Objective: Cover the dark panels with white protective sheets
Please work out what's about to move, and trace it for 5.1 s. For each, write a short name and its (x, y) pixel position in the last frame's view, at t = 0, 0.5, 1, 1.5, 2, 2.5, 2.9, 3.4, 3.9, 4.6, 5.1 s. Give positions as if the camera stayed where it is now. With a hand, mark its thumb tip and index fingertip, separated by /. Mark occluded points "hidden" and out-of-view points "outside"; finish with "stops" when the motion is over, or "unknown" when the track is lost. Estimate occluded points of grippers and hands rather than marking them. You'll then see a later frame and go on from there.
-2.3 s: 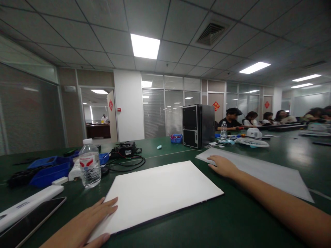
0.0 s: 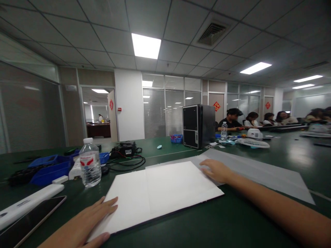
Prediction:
translucent white sheet: (186, 179) (166, 186) (162, 190) (158, 192) (158, 192) (159, 192) (159, 192) (159, 192) (159, 192) (159, 192) hidden
translucent white sheet: (254, 169) (254, 169) (254, 169) (254, 169) (254, 169) (253, 171) (250, 170) (249, 171) (231, 162) (193, 174) (171, 184)
right hand: (202, 170)/(199, 167) (196, 175)/(195, 175) (199, 177)/(196, 176) (197, 179)/(194, 178) (200, 169)/(201, 172) (212, 166)/(209, 159) (216, 166)/(218, 165) (220, 164)/(217, 162) (213, 158)/(207, 151) (210, 167)/(209, 162) (201, 174)/(200, 172)

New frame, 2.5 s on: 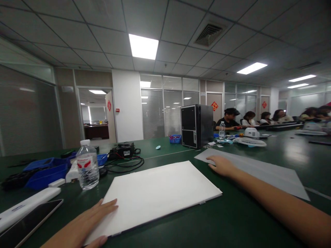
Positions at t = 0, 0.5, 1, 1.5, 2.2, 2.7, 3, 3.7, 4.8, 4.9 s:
translucent white sheet: (250, 169) (247, 169) (246, 170) (228, 162) (191, 174) (170, 185) (161, 188) (159, 189) stops
right hand: (210, 166)/(207, 159) (214, 165)/(216, 164) (218, 164)/(215, 161) (211, 158)/(204, 151) (208, 166)/(207, 162) (199, 174)/(198, 171) (198, 173)/(195, 170) (199, 171)/(199, 170) (196, 172)/(197, 173) (196, 172)/(197, 173)

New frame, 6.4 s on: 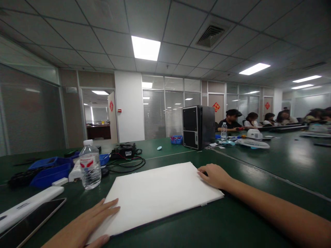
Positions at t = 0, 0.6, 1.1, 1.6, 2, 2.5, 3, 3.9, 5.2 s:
dark glossy panel: hidden hidden (160, 207) (160, 196) (157, 193) (158, 201) (161, 193) (236, 156) (156, 202)
translucent white sheet: (159, 192) (159, 191) (157, 185) (156, 180) (156, 179) (156, 185) (156, 180) hidden (238, 167)
left hand: (102, 234)/(114, 210) (104, 231)/(115, 208) (100, 230)/(114, 206) (102, 231)/(112, 199) (90, 218)/(107, 197) unknown
right hand: (198, 173)/(198, 173) (203, 170)/(198, 164) (202, 171)/(198, 158) (204, 165)/(200, 160) (203, 163)/(203, 154) (200, 179)/(192, 175) (198, 170)/(191, 169) (240, 149)/(242, 148) (187, 189)/(186, 182)

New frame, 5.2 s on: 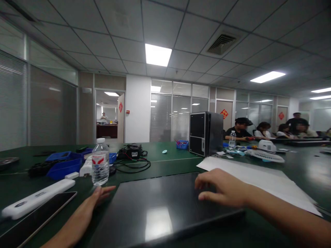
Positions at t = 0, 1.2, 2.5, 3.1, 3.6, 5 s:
translucent white sheet: hidden hidden (257, 181) (257, 181) (255, 181) (183, 200)
translucent white sheet: (253, 179) (247, 181) (174, 202) (166, 203) stops
left hand: (101, 187)/(113, 188) (113, 217)/(121, 201) (106, 212)/(116, 193) (110, 224)/(121, 200) (108, 226)/(119, 206) (109, 224)/(120, 203)
right hand: (199, 196)/(197, 189) (208, 177)/(209, 179) (204, 183)/(200, 182) (201, 192)/(196, 189) (223, 175)/(225, 174) (202, 186)/(198, 186)

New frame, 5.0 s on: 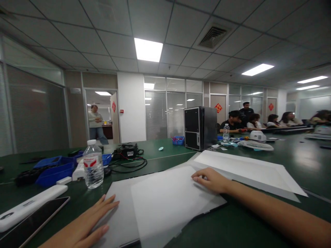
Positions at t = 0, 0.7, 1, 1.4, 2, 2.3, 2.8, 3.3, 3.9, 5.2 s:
translucent white sheet: (173, 196) (165, 197) (161, 199) (154, 202) (154, 202) (154, 202) (154, 202) hidden hidden hidden
translucent white sheet: (248, 180) (248, 180) (248, 180) (246, 178) (233, 176) (199, 180) (193, 180) (179, 186) (172, 193) (162, 201)
right hand: (195, 179)/(192, 180) (198, 183)/(193, 182) (193, 193)/(188, 187) (205, 173)/(201, 165) (205, 168)/(205, 170) (196, 188)/(194, 188) (205, 172)/(207, 173) (198, 175)/(199, 176) (197, 178)/(196, 178) (199, 179)/(196, 172)

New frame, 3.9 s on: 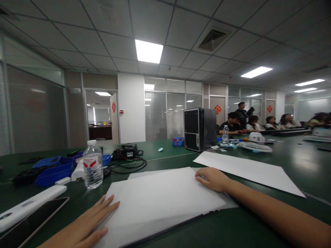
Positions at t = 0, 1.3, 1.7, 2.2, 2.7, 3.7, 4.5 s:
translucent white sheet: (172, 194) (162, 201) (161, 201) (160, 201) (160, 201) (160, 201) hidden
opaque white sheet: (246, 170) (246, 170) (246, 170) (246, 171) (240, 171) (171, 187) (157, 196)
right hand: (197, 179)/(196, 178) (199, 180)/(196, 173) (199, 176)/(196, 171) (216, 168)/(219, 165) (211, 165)/(212, 167) (204, 176)/(202, 174) (198, 185)/(195, 187)

